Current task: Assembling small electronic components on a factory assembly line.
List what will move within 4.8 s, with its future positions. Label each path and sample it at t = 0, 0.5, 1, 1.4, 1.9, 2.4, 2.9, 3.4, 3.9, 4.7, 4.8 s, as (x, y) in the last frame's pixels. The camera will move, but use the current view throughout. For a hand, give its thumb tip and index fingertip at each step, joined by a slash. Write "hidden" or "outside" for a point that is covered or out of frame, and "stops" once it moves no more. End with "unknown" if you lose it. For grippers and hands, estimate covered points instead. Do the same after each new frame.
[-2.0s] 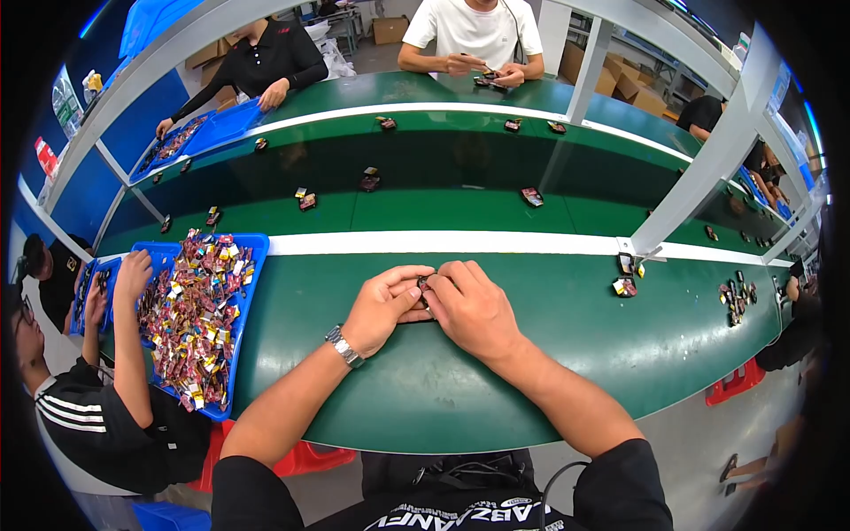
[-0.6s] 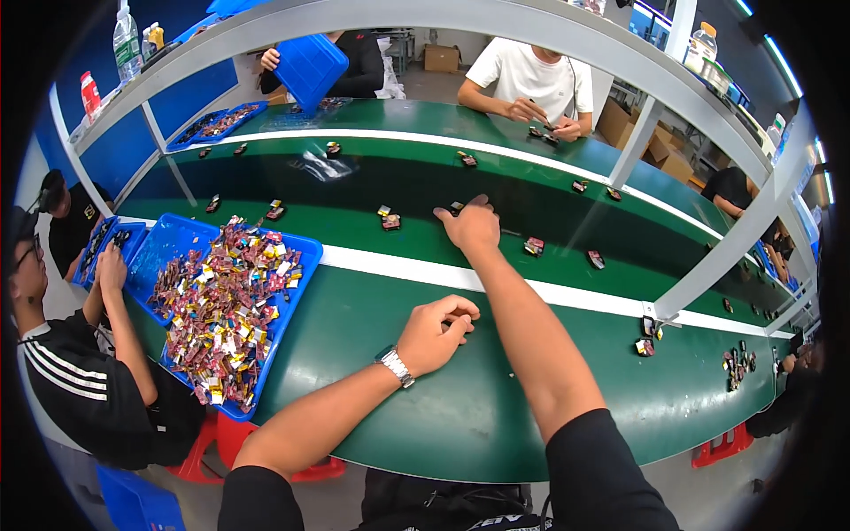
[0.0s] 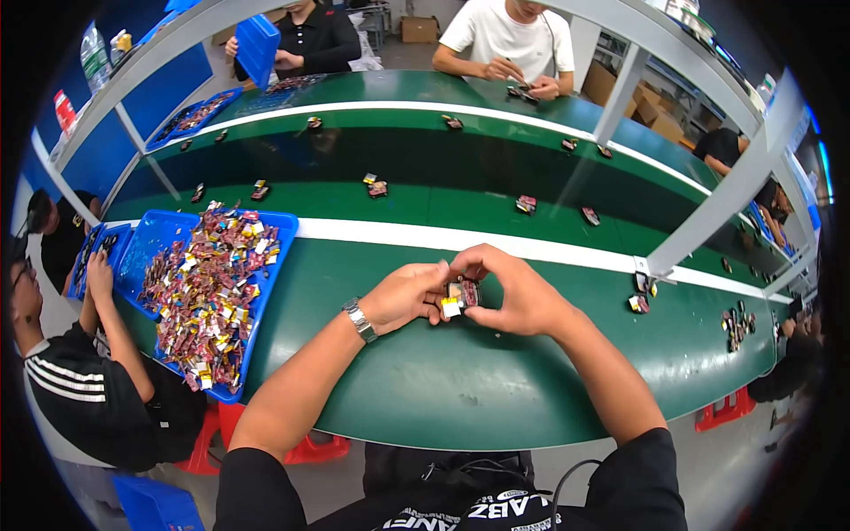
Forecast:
small black casing with red circuit board: (461, 295) (463, 283) (462, 291) (464, 290) (466, 293) (446, 296) (465, 300) (461, 291) (464, 292) (449, 294) (443, 289)
left hand: (443, 263)/(463, 282) (455, 289)/(463, 263) (452, 298)/(466, 274) (456, 299)/(469, 273) (455, 294)/(465, 278) (440, 289)/(444, 281) (456, 292)/(463, 289) (449, 289)/(459, 275) (451, 290)/(459, 278) (435, 293)/(443, 276) (432, 289)/(435, 273)
right hand: (474, 312)/(461, 271) (472, 291)/(474, 277) (477, 302)/(481, 295) (472, 300)/(471, 294) (472, 308)/(470, 299) (459, 310)/(460, 307) (472, 305)/(470, 296) (466, 304)/(467, 293) (469, 305)/(466, 292) (459, 310)/(455, 297) (452, 311)/(448, 299)

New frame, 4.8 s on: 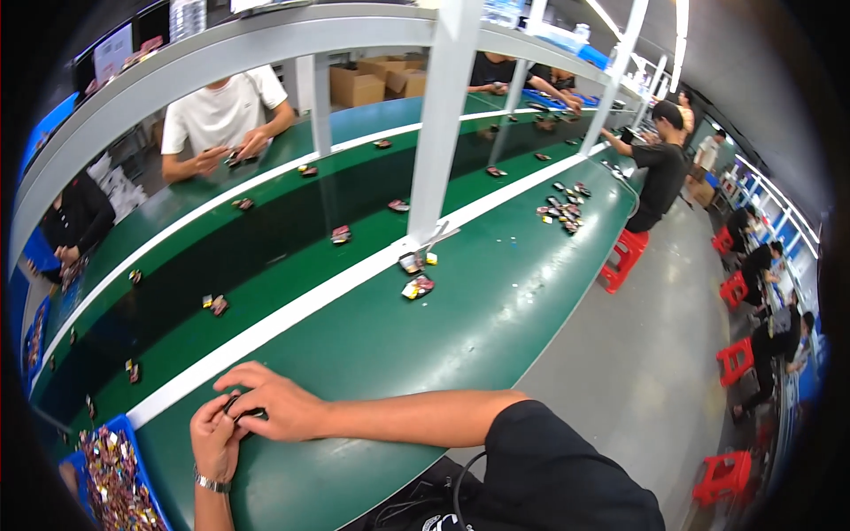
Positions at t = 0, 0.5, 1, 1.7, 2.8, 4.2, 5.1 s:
small black casing with red circuit board: (236, 406) (236, 409) (208, 418) (208, 412) (219, 412) (241, 297) (241, 297)
small black casing with red circuit board: (218, 305) (218, 305) (218, 305) (218, 305) (218, 305) (290, 385) (285, 383)
left hand: (227, 414)/(226, 396) (218, 413)/(222, 397) (235, 417)/(243, 396) (233, 398)/(237, 380) (236, 395)/(231, 377) (239, 401)/(247, 381) (248, 405)/(246, 384)
right hand: (247, 425)/(235, 419) (243, 429)/(229, 421) (256, 419)/(245, 412) (254, 401)/(242, 395) (242, 386)/(238, 376) (265, 409)/(230, 386) (267, 400)/(256, 398)

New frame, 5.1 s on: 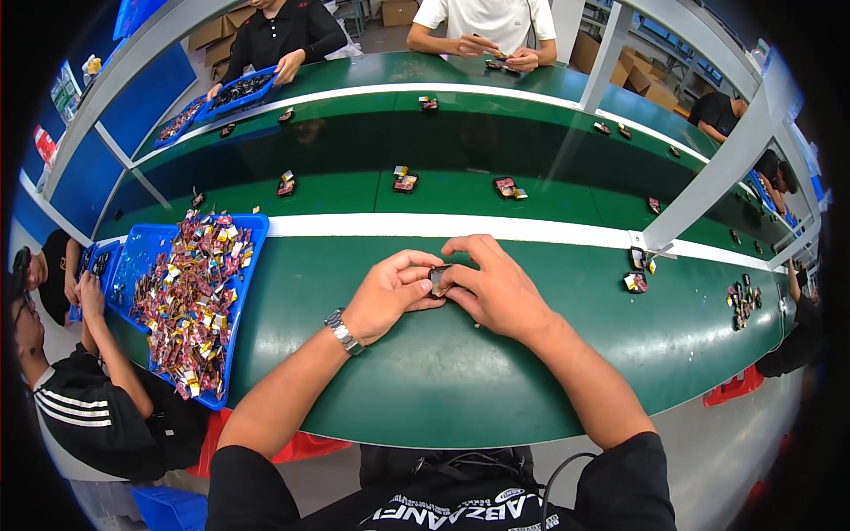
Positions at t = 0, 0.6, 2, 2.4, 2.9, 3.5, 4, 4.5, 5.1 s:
small black casing with red circuit board: (440, 281) (452, 285) (451, 273) (444, 275) (441, 276) (453, 262) (506, 225) (555, 190) (555, 190)
small black casing with red circuit board: (405, 181) (405, 181) (405, 181) (405, 181) (405, 181) (405, 181) (488, 185) (488, 191) (448, 283)
left hand: (429, 284)/(438, 263) (430, 288)/(443, 264) (419, 277)/(427, 261) (422, 274)/(431, 257) (425, 276)/(431, 259) (416, 263)/(420, 245) (428, 313)/(419, 310) (412, 236)/(415, 238) (436, 269)/(447, 255)
right hand: (456, 292)/(451, 283) (449, 298)/(446, 291) (437, 295)/(428, 277) (448, 282)/(440, 274) (442, 282)/(441, 273) (444, 267)/(443, 244) (495, 185)/(515, 168) (486, 200)/(497, 175) (452, 282)/(452, 262)

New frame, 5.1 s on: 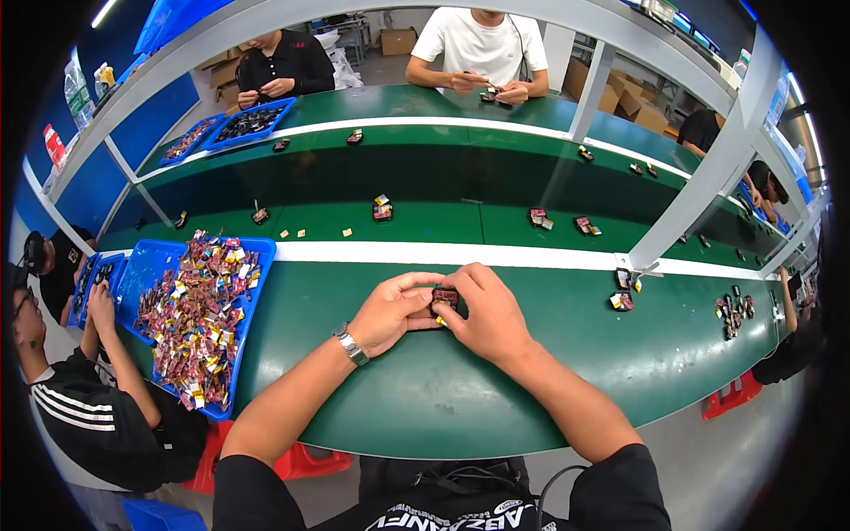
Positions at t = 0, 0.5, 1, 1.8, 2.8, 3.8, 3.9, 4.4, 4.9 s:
small black casing with red circuit board: (444, 300) (435, 290) (439, 295) (451, 301) (453, 294) (459, 290) (454, 287) (443, 292) (441, 286)
right hand: (447, 304)/(448, 286) (451, 301)/(447, 287) (449, 306)/(447, 299) (448, 319)/(444, 313) (442, 308)/(440, 301) (440, 312)/(435, 301) (438, 312)/(431, 299) (445, 303)/(443, 294) (437, 303)/(440, 288)

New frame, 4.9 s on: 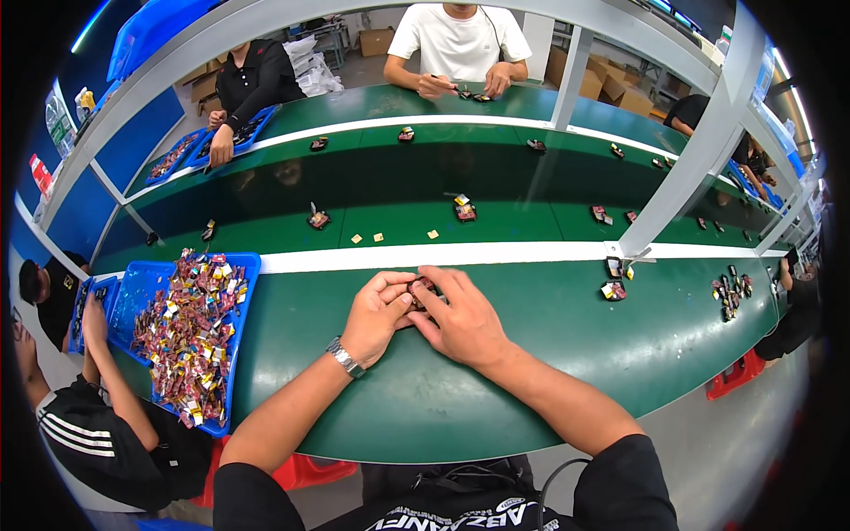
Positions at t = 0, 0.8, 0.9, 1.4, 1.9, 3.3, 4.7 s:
small black casing with red circuit board: (420, 293) (542, 243) (546, 242) (603, 217) stops
small black casing with red circuit board: (464, 210) (486, 208) (482, 205) (449, 307) (443, 296) (449, 294) (433, 297)
right hand: (424, 307)/(426, 291) (479, 217)/(490, 201) (481, 218)/(489, 200) (428, 312)/(415, 281) (415, 311)/(418, 293) (443, 313)/(440, 305) (425, 307)/(424, 299)

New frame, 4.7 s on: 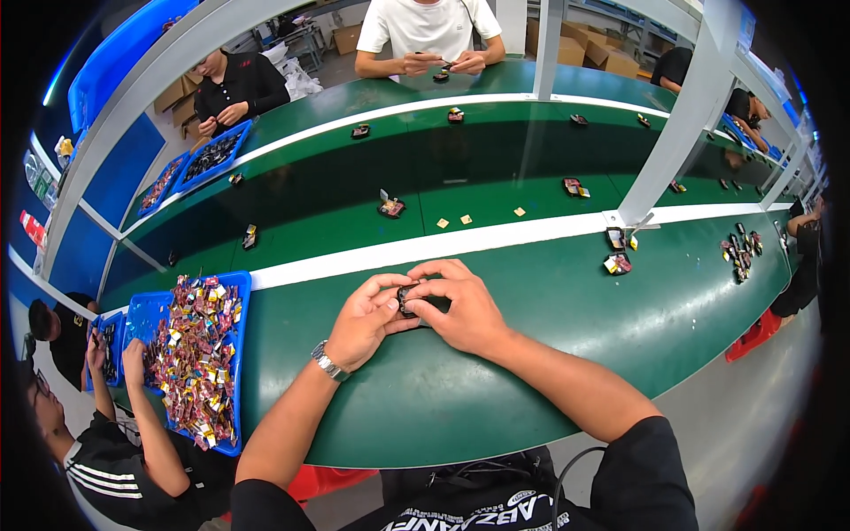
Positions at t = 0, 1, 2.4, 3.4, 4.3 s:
small black casing with red circuit board: (408, 300) (408, 298) (393, 301) (506, 192) (490, 201)
small black casing with red circuit board: (392, 207) (392, 207) (392, 207) (392, 207) (388, 320)
right hand: (414, 305)/(412, 298) (411, 311)/(404, 300) (416, 298)/(415, 294) (509, 182)/(514, 178) (423, 317)/(405, 292)

